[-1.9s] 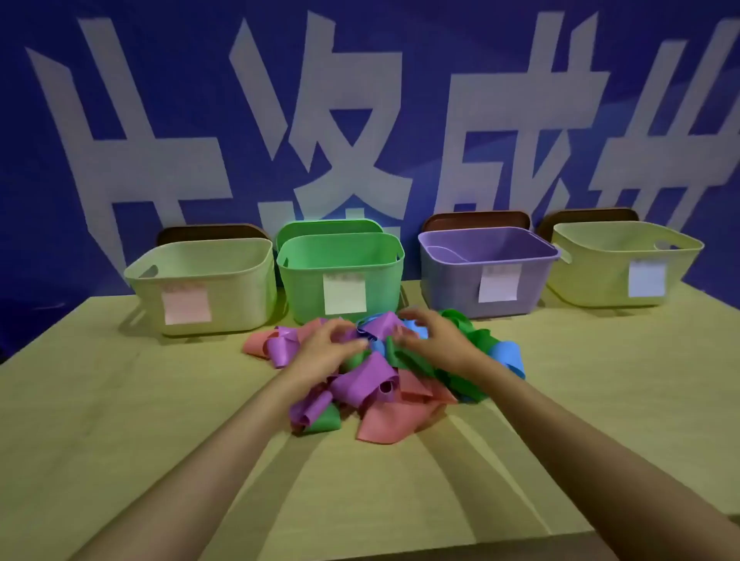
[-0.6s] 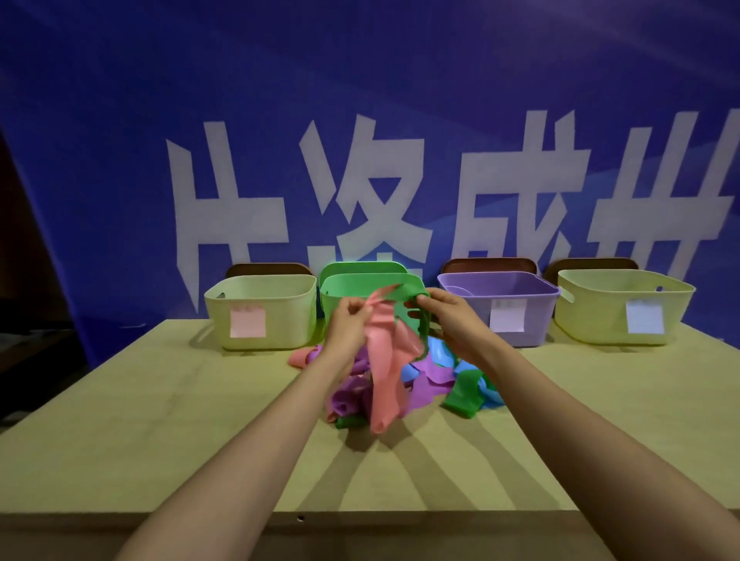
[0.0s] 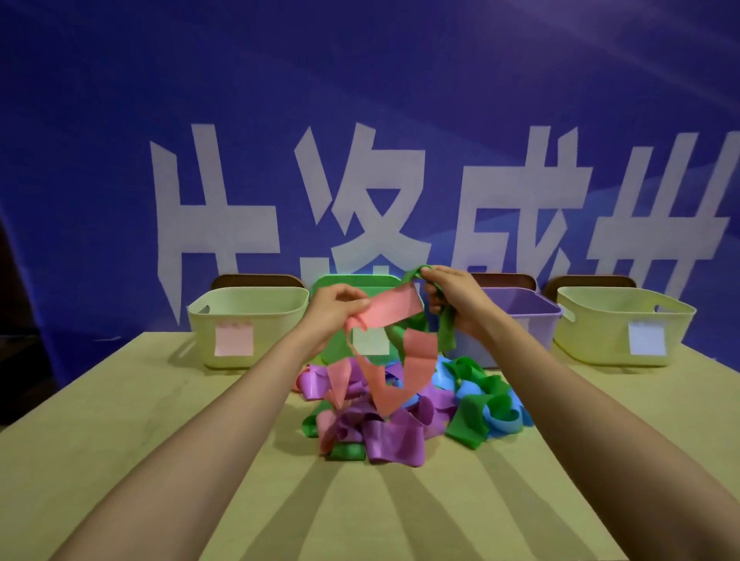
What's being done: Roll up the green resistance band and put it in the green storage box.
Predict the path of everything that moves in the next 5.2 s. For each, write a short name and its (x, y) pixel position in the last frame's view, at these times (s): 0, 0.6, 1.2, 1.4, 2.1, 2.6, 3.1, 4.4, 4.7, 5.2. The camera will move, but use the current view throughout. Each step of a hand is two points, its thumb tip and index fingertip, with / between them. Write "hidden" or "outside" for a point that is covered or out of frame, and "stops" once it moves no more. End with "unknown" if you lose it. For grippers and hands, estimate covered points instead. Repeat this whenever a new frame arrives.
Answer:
green resistance band: (425, 315) (414, 356) (465, 313) (476, 301) (456, 333) (431, 337) (428, 333) (402, 326) (418, 327) (440, 378)
pink resistance band: (393, 347) (384, 330) (413, 351) (410, 380) (389, 395) stops
left hand: (368, 305)/(367, 298) (389, 299)/(397, 303) (410, 305)/(391, 310) (397, 338)/(401, 323) (421, 341)/(408, 316) (387, 295)/(394, 286) (336, 321)/(346, 300) (346, 322)/(338, 324) (352, 359)/(339, 370) (459, 284)/(446, 285)
right hand: (420, 272)/(422, 278) (398, 321)/(403, 324) (481, 282)/(478, 278) (485, 271)/(481, 270) (461, 266)/(457, 274) (461, 295)/(453, 300) (495, 318)/(483, 292) (488, 285)/(477, 286) (497, 271)/(492, 274) (467, 291)/(454, 274)

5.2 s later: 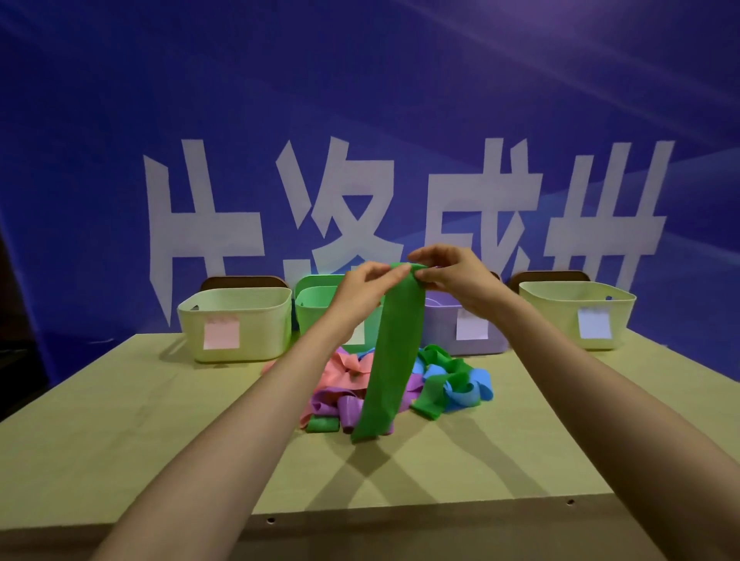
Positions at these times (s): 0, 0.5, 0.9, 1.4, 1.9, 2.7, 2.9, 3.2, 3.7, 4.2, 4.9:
green resistance band: (395, 347) (415, 340) (391, 479) (389, 466) (397, 446) (390, 491) stops
left hand: (407, 266)/(399, 269) (405, 248)/(402, 244) (382, 378)/(377, 377) (386, 384)/(387, 378) (391, 383)/(396, 373) (375, 421)/(376, 422) (375, 423)/(379, 422) (375, 417)/(380, 422) (372, 421)/(377, 424) (374, 422)/(378, 420) (375, 424)/(372, 415)
right hand: (418, 274)/(408, 261) (423, 254)/(421, 247) (395, 380)/(395, 380) (395, 380)/(395, 377) (408, 380)/(407, 379) (388, 419)/(383, 411) (388, 421)/(382, 416) stops

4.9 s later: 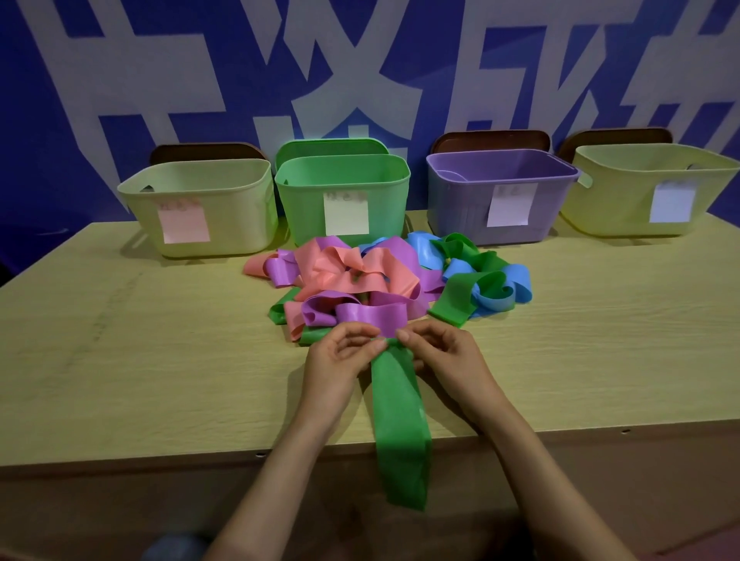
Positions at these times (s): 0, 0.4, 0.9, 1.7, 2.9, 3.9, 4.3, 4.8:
green resistance band: (400, 419) (405, 417) (405, 415) (405, 412) (404, 413) (403, 405) stops
left hand: (385, 343)/(380, 332) (403, 358)/(395, 334) (410, 362)/(391, 338) (386, 333)/(389, 329) (387, 347)/(380, 335) (382, 341)/(377, 326) (394, 351)/(382, 329) (386, 350)/(379, 333)
right hand: (395, 340)/(394, 336) (411, 324)/(410, 324) (409, 324)/(408, 322) (397, 338)/(398, 323) (398, 343)/(400, 335) (402, 335)/(399, 335) (403, 344)/(402, 332) (398, 340)/(397, 326)

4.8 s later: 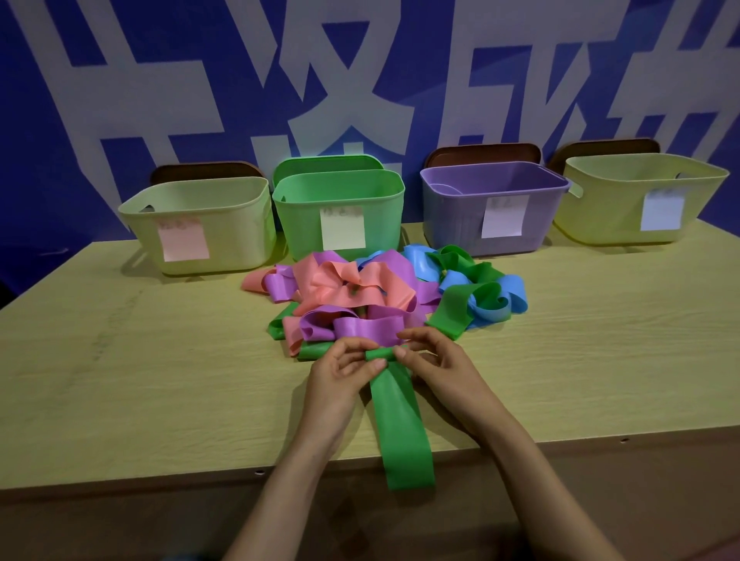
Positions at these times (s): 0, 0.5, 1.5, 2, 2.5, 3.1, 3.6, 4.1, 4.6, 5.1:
green resistance band: (400, 416) (400, 412) (392, 403) (393, 398) (397, 390) (393, 383) (390, 375) (387, 374) (392, 359) (391, 354)
right hand: (396, 352)/(394, 339) (400, 360)/(395, 345) (397, 367)/(394, 349) (395, 357)/(388, 351) (403, 350)/(402, 343) (398, 355)/(398, 334) (396, 365)/(397, 349) (395, 351)/(392, 356) (400, 360)/(401, 346) (398, 346)/(395, 343)

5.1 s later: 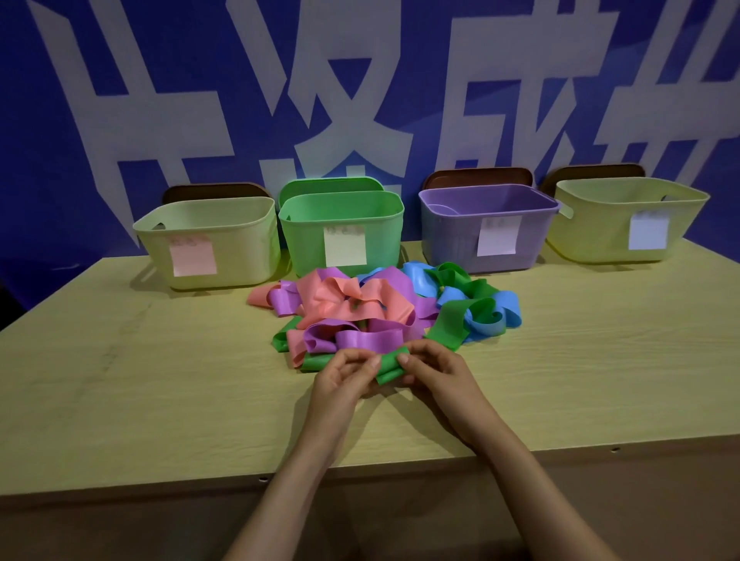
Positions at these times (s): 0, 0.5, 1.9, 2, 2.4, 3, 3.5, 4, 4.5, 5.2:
green resistance band: (391, 365) (371, 252) (317, 235) (316, 235) (313, 243) (313, 241) (313, 234) (306, 218) (306, 218) hidden
green resistance band: (457, 320) (457, 320) (457, 320) (457, 320) (457, 320) (457, 320) (457, 320) (457, 320) (457, 320) (495, 323)
left hand: (379, 364)/(377, 357) (366, 272)/(364, 255) (315, 215)/(323, 234) (315, 217)/(326, 228) (317, 223)/(319, 221) (312, 224)/(314, 221) (311, 214)/(309, 235) (304, 132)/(314, 131) (344, 227)/(351, 220) (414, 318)/(409, 308)
right hand: (398, 358)/(395, 355) (374, 252)/(377, 246) (320, 242)/(323, 234) (320, 243)/(325, 232) (311, 249)/(319, 248) (316, 249)/(321, 243) (326, 230)/(324, 235) (346, 124)/(341, 128) (392, 211)/(388, 211) (450, 336)/(437, 315)

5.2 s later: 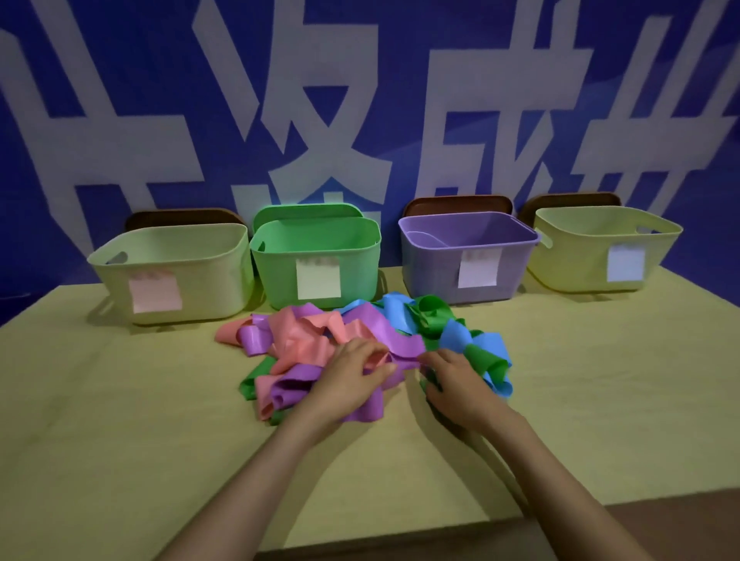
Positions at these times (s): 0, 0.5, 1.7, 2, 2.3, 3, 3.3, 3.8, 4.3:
green resistance band: (476, 367) (483, 386) (374, 260) (356, 284) (345, 291) (348, 302) (345, 311) (360, 293) (363, 286)
blue resistance band: (483, 349) (483, 349) (394, 328) (384, 344) (397, 334) (399, 302) (412, 328) (417, 355) (417, 355)
left hand: (392, 364)/(387, 351) (390, 395)/(398, 356) (350, 264)/(350, 264) (337, 267)/(338, 259) (329, 268)/(337, 265) (338, 272)/(339, 285) (311, 260)/(315, 269) (367, 284)/(357, 246) (322, 233)/(324, 236)
right hand: (430, 380)/(417, 355) (428, 393)/(434, 389) (429, 238)/(414, 241) (376, 284)/(381, 277) (386, 297)/(398, 303) (443, 245)/(422, 260) (456, 265)/(448, 268) (400, 312)/(388, 287) (398, 225)/(382, 228)

